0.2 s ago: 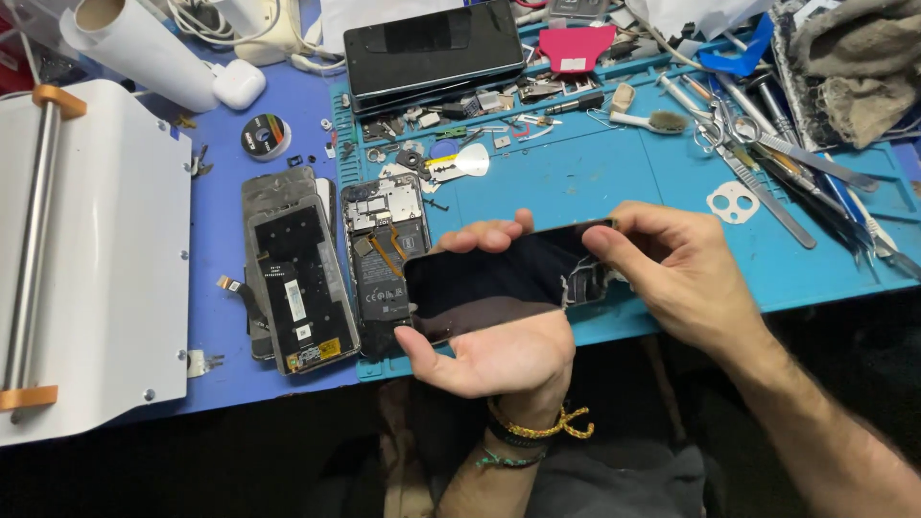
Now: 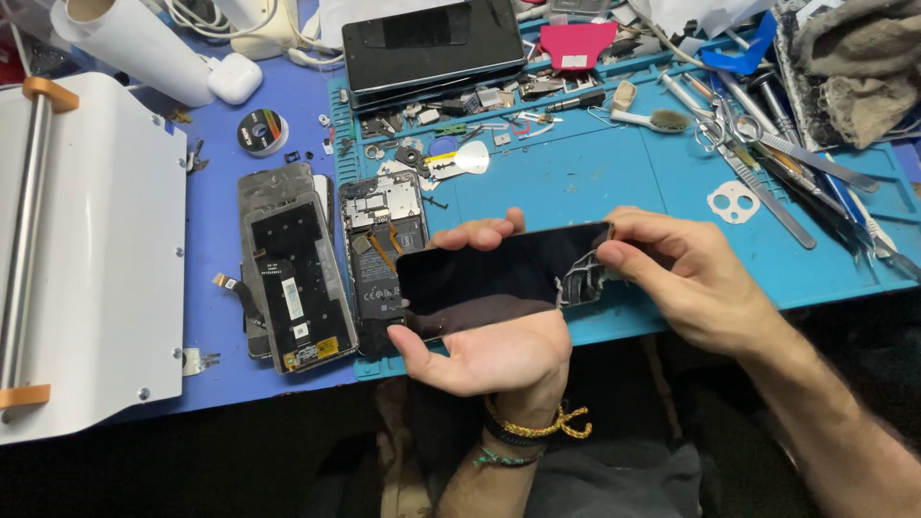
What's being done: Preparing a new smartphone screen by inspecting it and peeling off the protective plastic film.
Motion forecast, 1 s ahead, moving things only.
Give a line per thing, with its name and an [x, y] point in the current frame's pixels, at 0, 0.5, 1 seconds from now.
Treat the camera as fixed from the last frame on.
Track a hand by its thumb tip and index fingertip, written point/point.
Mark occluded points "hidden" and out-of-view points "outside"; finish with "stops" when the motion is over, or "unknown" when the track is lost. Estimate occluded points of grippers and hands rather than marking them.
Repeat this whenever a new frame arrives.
right hand: [603, 248]/[605, 269] [596, 232]/[601, 252] [614, 227]/[600, 245]

